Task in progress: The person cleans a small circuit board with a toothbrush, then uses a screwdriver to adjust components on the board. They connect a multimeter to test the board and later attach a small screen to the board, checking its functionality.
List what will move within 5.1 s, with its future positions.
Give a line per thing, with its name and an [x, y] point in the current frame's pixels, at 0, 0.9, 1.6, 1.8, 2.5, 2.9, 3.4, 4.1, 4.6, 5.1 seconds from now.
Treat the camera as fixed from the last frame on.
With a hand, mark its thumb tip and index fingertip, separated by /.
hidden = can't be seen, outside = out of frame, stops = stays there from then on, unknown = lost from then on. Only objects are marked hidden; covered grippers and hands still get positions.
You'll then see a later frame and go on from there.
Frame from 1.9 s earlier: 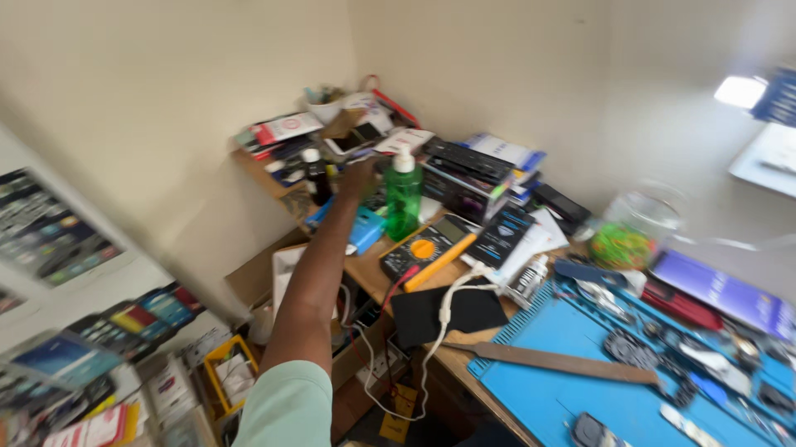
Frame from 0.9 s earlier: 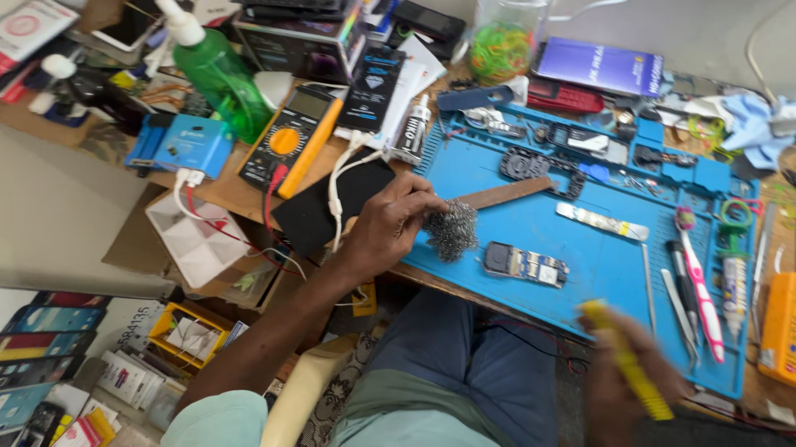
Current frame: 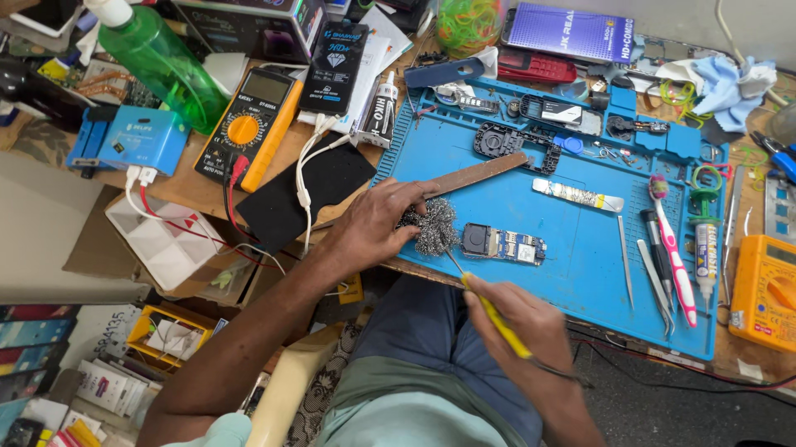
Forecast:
steel wool ball: [433, 226] [434, 229] [436, 234] [425, 214] [296, 115] stops
yellow soldering iron: [490, 310] [470, 309] [500, 298] [547, 321] [670, 365] [642, 298] [625, 303] [629, 302] [630, 303] [674, 326]
left hand: [418, 232]/[434, 187] [417, 229]/[433, 208] [411, 236]/[433, 211] [390, 214]/[411, 187] [457, 261]/[472, 219] [460, 264]/[473, 230] [461, 271]/[472, 234] [465, 273]/[475, 234] [465, 273]/[476, 235] [474, 269]/[492, 239]
right hand: [469, 291]/[470, 271] [458, 300]/[458, 276] [497, 290]/[494, 277] [538, 304]/[531, 291] [657, 342]/[668, 330] [623, 278]/[640, 265] [607, 278]/[623, 265] [609, 278]/[625, 265] [611, 279]/[626, 265] [660, 300]/[664, 290]

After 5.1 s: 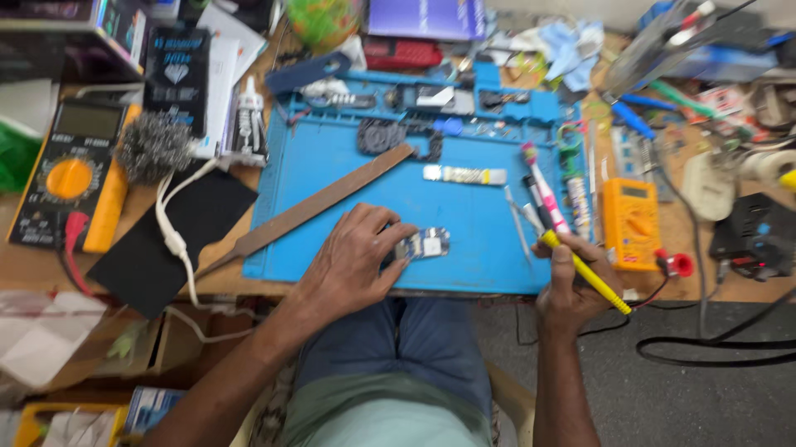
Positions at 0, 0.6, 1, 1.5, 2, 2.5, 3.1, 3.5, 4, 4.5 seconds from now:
yellow soldering iron: [578, 266] [581, 261] [520, 276] [496, 284] stops
small phone circuit board: [415, 245] [401, 252] [406, 249] [409, 253] stops
left hand: [401, 263]/[411, 230] [399, 248]/[409, 241] stops
right hand: [563, 246]/[565, 236] [573, 247]/[567, 235] [500, 261]/[502, 249] [476, 266]/[478, 253] [469, 266]/[472, 255] stops

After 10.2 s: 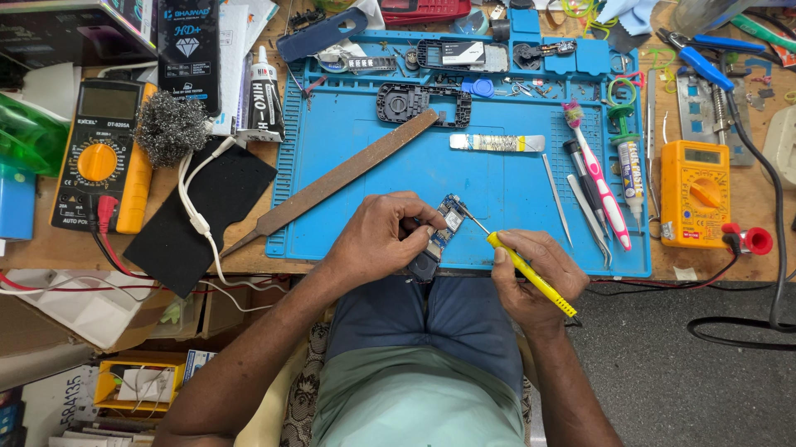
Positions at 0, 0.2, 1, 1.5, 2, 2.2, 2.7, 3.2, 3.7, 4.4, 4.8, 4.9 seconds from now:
yellow soldering iron: [524, 268] [523, 268] [523, 268] [519, 268] [505, 270] stops
left hand: [425, 232]/[438, 227] [425, 231]/[439, 226] [426, 229]/[438, 215] [438, 233]/[440, 210] [431, 230]/[435, 217] stops
right hand: [500, 245]/[505, 233] [498, 244]/[504, 234] [501, 244]/[503, 231] [495, 243]/[502, 227] [481, 241]/[489, 229] stops

